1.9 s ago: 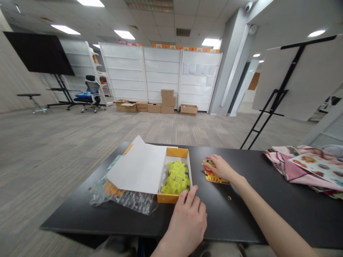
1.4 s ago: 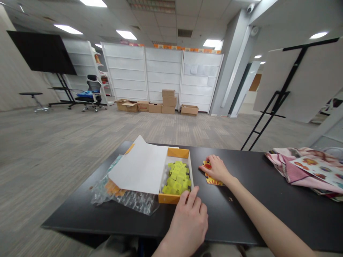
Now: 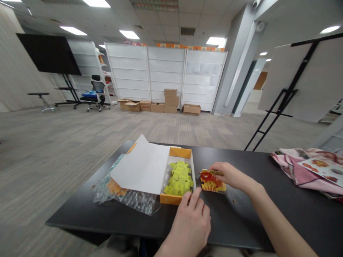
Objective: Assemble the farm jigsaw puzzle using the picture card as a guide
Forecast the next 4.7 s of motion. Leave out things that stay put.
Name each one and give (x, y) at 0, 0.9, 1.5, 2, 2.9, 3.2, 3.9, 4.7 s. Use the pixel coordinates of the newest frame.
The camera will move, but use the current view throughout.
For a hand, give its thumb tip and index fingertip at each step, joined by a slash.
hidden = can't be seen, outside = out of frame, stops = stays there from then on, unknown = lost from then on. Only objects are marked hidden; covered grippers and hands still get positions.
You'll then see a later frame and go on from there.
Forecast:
joined lion puzzle pieces: (210, 176) (210, 167) (185, 173) (185, 174) hidden hidden hidden hidden
orange lion puzzle piece: (207, 186) (202, 180) (202, 179) (202, 179) (202, 179) (202, 178) (196, 163) (182, 175)
left hand: (213, 218)/(206, 211) (212, 218)/(206, 211) (212, 217)/(205, 210) (213, 218)/(206, 211) (211, 217)/(206, 212) (212, 217)/(209, 216) (202, 205)/(205, 195) (213, 219)/(208, 215)
right hand: (218, 175)/(210, 175) (212, 166)/(212, 167) (193, 177)/(184, 174) (193, 176)/(191, 174) (205, 167)/(202, 163) (205, 185)/(197, 172) (202, 163)/(201, 162) (185, 182)/(183, 177)

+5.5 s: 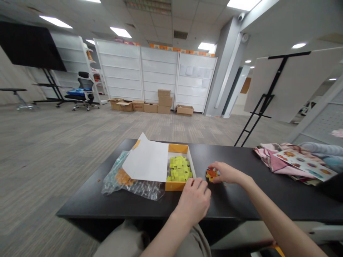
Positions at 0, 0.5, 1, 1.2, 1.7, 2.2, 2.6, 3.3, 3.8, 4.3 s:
yellow puzzle box with white lid: (179, 168) (190, 171) (211, 170) (226, 173) (241, 164) (249, 157) (254, 157) stops
yellow-orange lion puzzle piece: (211, 174) (198, 163) hidden hidden hidden hidden hidden hidden hidden hidden
plastic bag of orange-backed puzzle pieces: (132, 181) (132, 181) (132, 181) (132, 181) (132, 181) (132, 181) (132, 181) (132, 181) (132, 181) (128, 168)
left hand: (210, 198)/(207, 195) (221, 207)/(216, 204) (208, 193)/(215, 193) (203, 185)/(208, 177) (190, 178)/(181, 167) (189, 181)/(181, 170) (188, 181)/(181, 170) (194, 184)/(188, 172) (202, 195)/(189, 177) (201, 195)/(189, 178)
right hand: (214, 181)/(208, 170) (201, 161)/(199, 163) (219, 183)/(218, 184) (228, 181)/(228, 185) (237, 166)/(236, 167) (241, 155)/(240, 155) (245, 153)/(245, 154) (211, 148)/(211, 151) (160, 161)/(168, 161) (158, 151)/(157, 151)

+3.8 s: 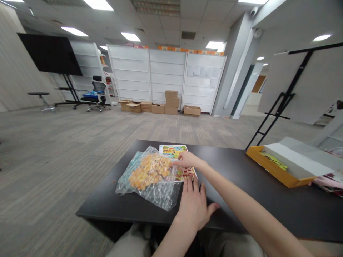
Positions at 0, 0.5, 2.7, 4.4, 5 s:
plastic bag of orange-backed puzzle pieces: (152, 175) (151, 171) hidden (289, 155) (289, 155)
clear printed plastic bag: (126, 176) (126, 176) (126, 176) (126, 176) (147, 174)
left hand: (220, 203)/(203, 182) (219, 203)/(203, 183) (204, 188)/(197, 178) (203, 191)/(197, 179) (206, 194)/(196, 179)
right hand: (172, 164)/(180, 164) (172, 153)/(171, 154) unknown

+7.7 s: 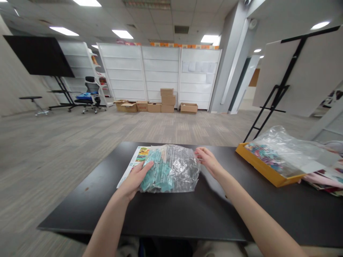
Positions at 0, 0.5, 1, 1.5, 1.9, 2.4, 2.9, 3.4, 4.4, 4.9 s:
clear printed plastic bag: (170, 168) (166, 168) (182, 176) (182, 178) (179, 179) (184, 178) (185, 177) (186, 176) (183, 170) (155, 162)
pile of teal puzzle pieces: (156, 172) (155, 173) (174, 179) (174, 181) (172, 181) (174, 182) (176, 180) (178, 180) (187, 177) (200, 176)
right hand: (196, 150)/(197, 152) (189, 163)/(185, 161) (183, 182)/(185, 179) (180, 177)/(187, 177) (181, 174)/(180, 160) (176, 182)/(176, 158) (176, 182)/(177, 158) (176, 183)/(176, 164) (186, 181)/(182, 163) (201, 177)/(195, 164)

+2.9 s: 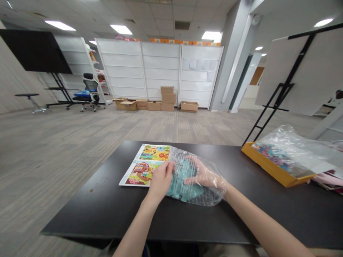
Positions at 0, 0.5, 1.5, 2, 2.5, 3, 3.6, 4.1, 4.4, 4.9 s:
clear printed plastic bag: (194, 177) (195, 177) (191, 170) (162, 162) (164, 152) (174, 154) (185, 142) (267, 137) outside outside
pile of teal puzzle pieces: (185, 181) (188, 181) (197, 178) (210, 177) stops
left hand: (172, 163)/(175, 168) (171, 161)/(174, 168) (166, 158)/(171, 162) (139, 152)/(142, 154) (142, 150)/(143, 152) (152, 150)/(152, 151) (171, 151)/(164, 151) (200, 163)/(188, 153) (194, 161)/(186, 154) (195, 164)/(187, 156)
right hand: (185, 183)/(184, 158) (185, 183)/(183, 163) (195, 181)/(189, 163) (211, 177)/(202, 164) (208, 176)/(203, 164) (207, 170)/(201, 158) (210, 152)/(207, 149) (313, 138)/(312, 142) outside outside

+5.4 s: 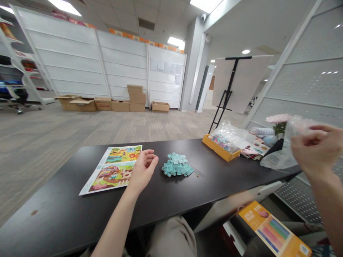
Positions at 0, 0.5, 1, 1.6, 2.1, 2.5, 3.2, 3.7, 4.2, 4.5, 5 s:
clear printed plastic bag: (287, 146) (241, 152) stops
pile of teal puzzle pieces: (177, 166) (177, 166) (177, 166) (177, 166) (177, 166) (177, 165) (169, 166) stops
light blue-green puzzle piece: hidden hidden hidden hidden hidden hidden hidden (168, 149) (186, 156) (185, 157) hidden
left hand: (159, 158)/(154, 153) (168, 168)/(170, 163) (173, 172)/(172, 163) (173, 177)/(173, 162) (177, 182)/(175, 160) (172, 178)/(172, 161) (163, 180)/(163, 162) (166, 176)/(164, 157) (166, 178)/(165, 162) stops
right hand: (298, 136)/(308, 120) (222, 146)/(227, 144) (220, 139)/(226, 139) (171, 145)/(174, 151) (176, 155)/(174, 151) (174, 164)/(170, 154) (167, 166)/(164, 158) (172, 147)/(172, 152) (184, 152)/(187, 154) (178, 155)/(179, 154) (174, 154)/(174, 155)

